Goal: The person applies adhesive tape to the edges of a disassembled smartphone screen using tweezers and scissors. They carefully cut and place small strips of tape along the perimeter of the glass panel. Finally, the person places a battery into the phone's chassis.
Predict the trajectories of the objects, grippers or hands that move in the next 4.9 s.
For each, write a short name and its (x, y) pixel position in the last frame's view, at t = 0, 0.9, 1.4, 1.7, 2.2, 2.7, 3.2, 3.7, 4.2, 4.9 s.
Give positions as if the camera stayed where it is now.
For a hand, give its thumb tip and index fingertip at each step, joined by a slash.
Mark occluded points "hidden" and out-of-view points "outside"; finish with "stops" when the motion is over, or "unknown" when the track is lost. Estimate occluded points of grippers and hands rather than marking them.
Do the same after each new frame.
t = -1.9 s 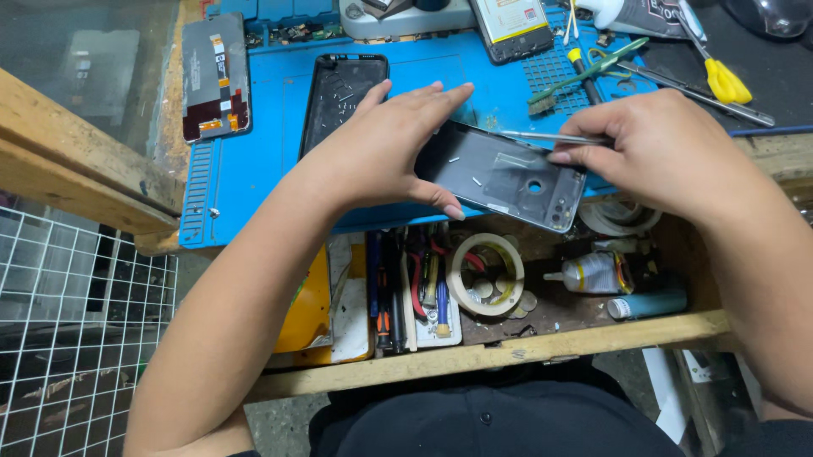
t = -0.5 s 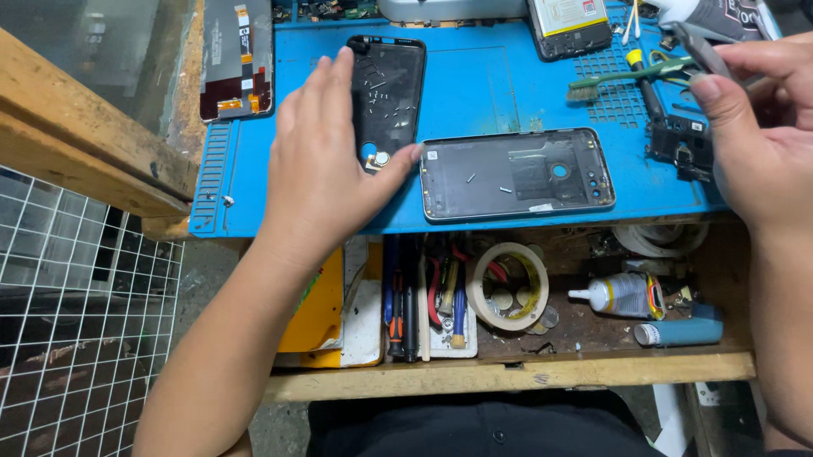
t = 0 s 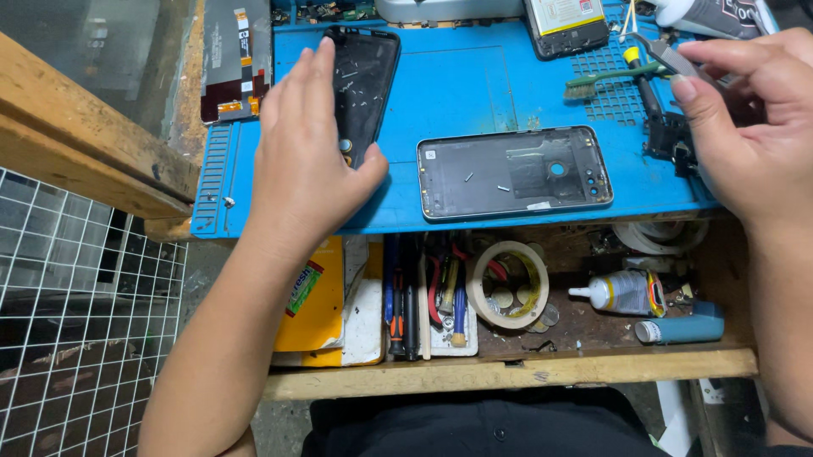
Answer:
black phone back cover with fingerprint sensor: (356, 102) (336, 101) stops
curved metal tweezers: (705, 81) (722, 88) (696, 130) (642, 167) (605, 177) (643, 141) (600, 170) (604, 165) (591, 169) (637, 146)
left hand: (374, 148)/(322, 36) (467, 196)/(457, 104) (496, 247)/(477, 119) (484, 242)/(464, 110) (479, 229)/(458, 110) (480, 227)/(462, 117) stops
right hand: (685, 97)/(695, 69) (702, 99)/(727, 89) (692, 139)/(709, 128) (640, 177)/(637, 164) (602, 188)/(598, 173) (624, 141)/(636, 128) (579, 177)/(585, 162) (591, 173)/(586, 157) (595, 171)/(573, 164) (628, 155)/(629, 133)

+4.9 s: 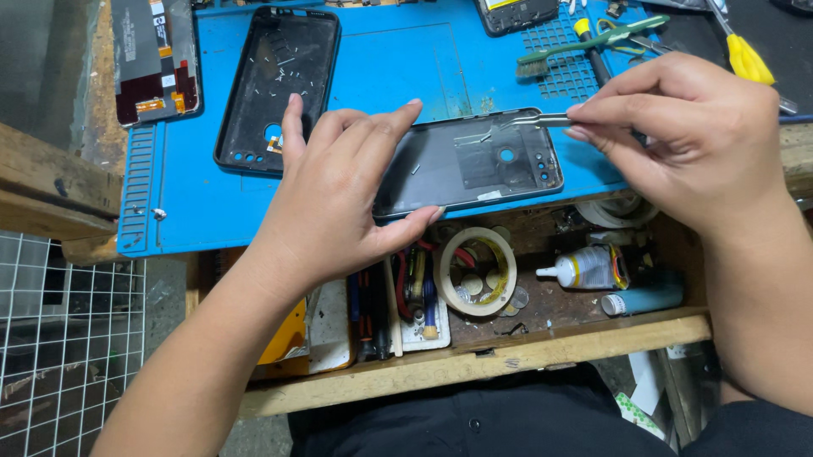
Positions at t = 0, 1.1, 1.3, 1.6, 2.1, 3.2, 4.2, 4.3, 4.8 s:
gray phone housing with silver rim: (465, 164) (462, 164) (451, 165) (445, 165) (450, 162) stops
curved metal tweezers: (591, 121) (568, 123) (575, 121) (566, 117) (562, 120) (555, 128) stops
left hand: (436, 215)/(413, 103) (430, 216)/(409, 104) (419, 221)/(398, 103) (418, 137)/(424, 115) (457, 103)/(460, 96) (457, 116)/(453, 108) stops
right hand: (582, 130)/(582, 107) (588, 129)/(558, 121) (591, 125)/(569, 120) (567, 128)/(557, 126) (568, 128)/(548, 127) (550, 135)/(541, 131) (566, 122)/(551, 131) (571, 121)/(551, 129) (562, 125)/(548, 134)

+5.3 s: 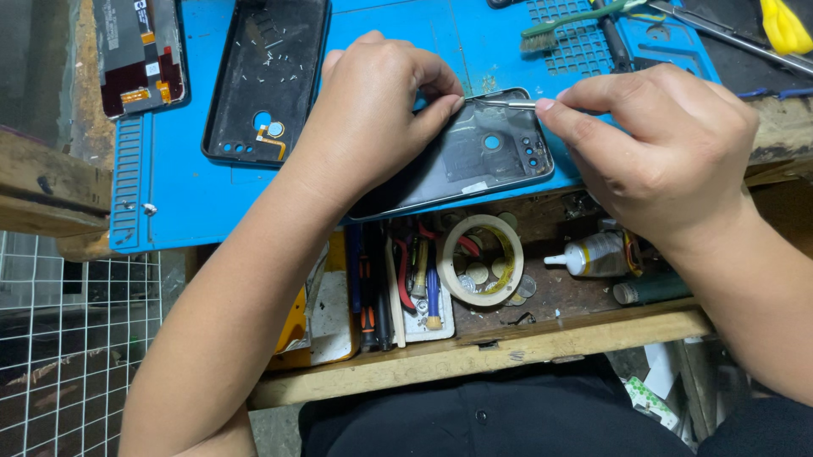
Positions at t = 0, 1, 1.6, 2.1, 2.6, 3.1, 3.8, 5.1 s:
curved metal tweezers: (559, 105) (557, 107) (568, 100) (556, 113) (548, 108) (544, 106) (549, 124) (528, 155)
left hand: (454, 103)/(451, 92) (457, 102)/(450, 94) (446, 91)/(445, 74) (370, 162)/(368, 148) (402, 225)/(351, 99) (410, 242)/(361, 105) (408, 239)/(369, 138) (427, 243)/(415, 202)
right hand: (570, 106)/(555, 114) (575, 111)/(551, 116) (585, 107)/(567, 109) (567, 121)/(549, 121) (559, 116)/(537, 117) (552, 117)/(537, 114) (544, 134)/(547, 127) (524, 161)/(525, 157)

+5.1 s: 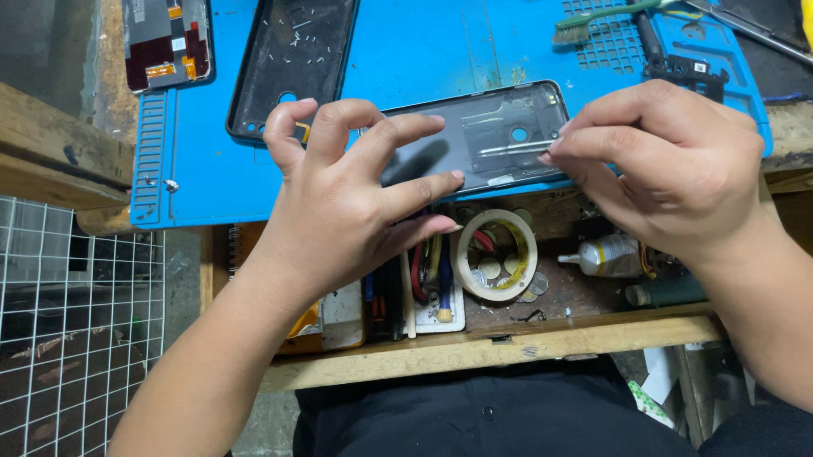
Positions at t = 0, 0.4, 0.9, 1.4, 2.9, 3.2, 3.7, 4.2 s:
curved metal tweezers: (565, 145) (565, 158) (551, 158) (550, 160) (542, 160) (541, 160) (539, 164) (566, 144)
left hand: (455, 231)/(445, 189) (447, 221)/(440, 177) (441, 219)/(439, 186) (442, 216)/(439, 186) (440, 220)/(436, 191) (439, 219)/(435, 191) (439, 218)/(440, 193) (423, 189)/(429, 150)
right hand: (559, 151)/(563, 146) (552, 171)/(557, 150) (541, 174)/(546, 153) (540, 175)/(547, 156) (536, 171)/(544, 157) (538, 169)/(543, 155) (538, 175)/(542, 165) (561, 153)/(553, 147)

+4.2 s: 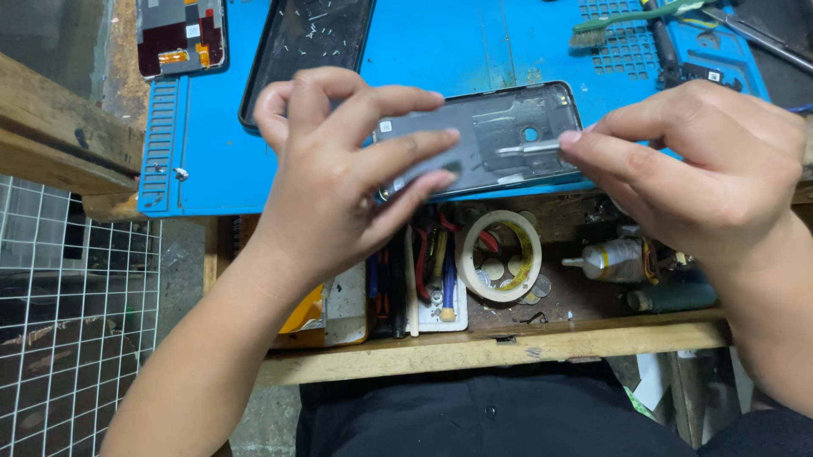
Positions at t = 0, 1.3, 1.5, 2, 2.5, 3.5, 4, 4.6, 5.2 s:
curved metal tweezers: (584, 142) (612, 110) (608, 110) (622, 106) (619, 105) (607, 106) (604, 106) (601, 105) (647, 74)
left hand: (439, 183)/(447, 143) (474, 97)/(473, 91) (476, 93)/(472, 89) (476, 94)/(475, 87) (477, 94)/(475, 89) (475, 95)/(473, 90) (476, 96)/(474, 90) (474, 94)/(472, 90) (480, 92)/(478, 88)
right hand: (579, 151)/(572, 144) (584, 114)/(569, 109) (581, 113)/(565, 109) (606, 118)/(583, 111) (604, 111)/(584, 111) (598, 113)/(577, 111) (597, 115)/(575, 108) (595, 112)/(574, 109) (630, 104)/(624, 93)

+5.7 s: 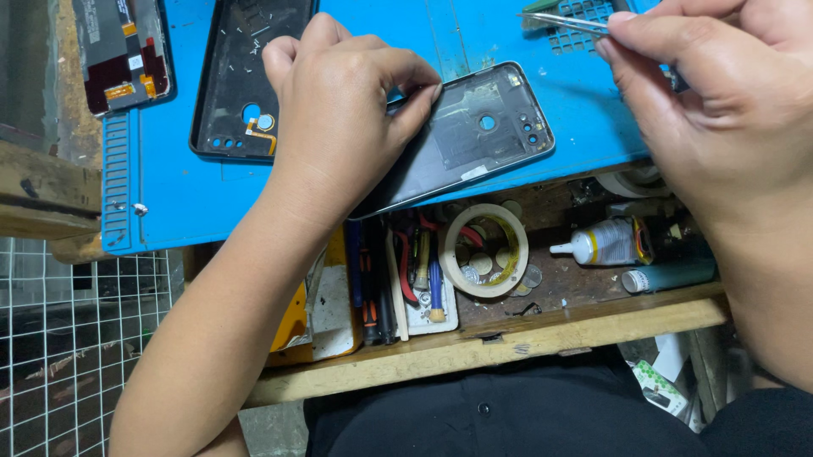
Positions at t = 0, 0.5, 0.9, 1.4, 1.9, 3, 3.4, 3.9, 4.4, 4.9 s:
gray phone housing with silver rim: (446, 140) (445, 143) (440, 134) (434, 135) (424, 144) stops
curved metal tweezers: (625, 32) (716, 6) outside (721, 3) (684, 35) (670, 57) stops
roll of cream adhesive tape: (485, 250) (485, 250) (485, 250) (485, 250) (485, 250) (485, 333) (453, 321) (478, 317) (468, 289) (459, 288)
left hand: (426, 91)/(427, 85) (427, 93)/(418, 74) (425, 210)/(375, 68) (405, 202)/(375, 61) (406, 202)/(369, 66) (445, 361)/(460, 264) (443, 364)/(419, 313) (440, 417)/(462, 280) (467, 354)/(449, 299) (494, 368)/(455, 296)
right hand: (631, 70)/(632, 42) (684, 39)/(681, 4) (752, 6)/(735, 19) (705, 25)/(702, 2) (684, 45)/(673, 35) (561, 373)/(534, 365) (567, 317)/(499, 295) (568, 306)/(537, 281) (552, 299)/(530, 239) (493, 275)/(488, 261)

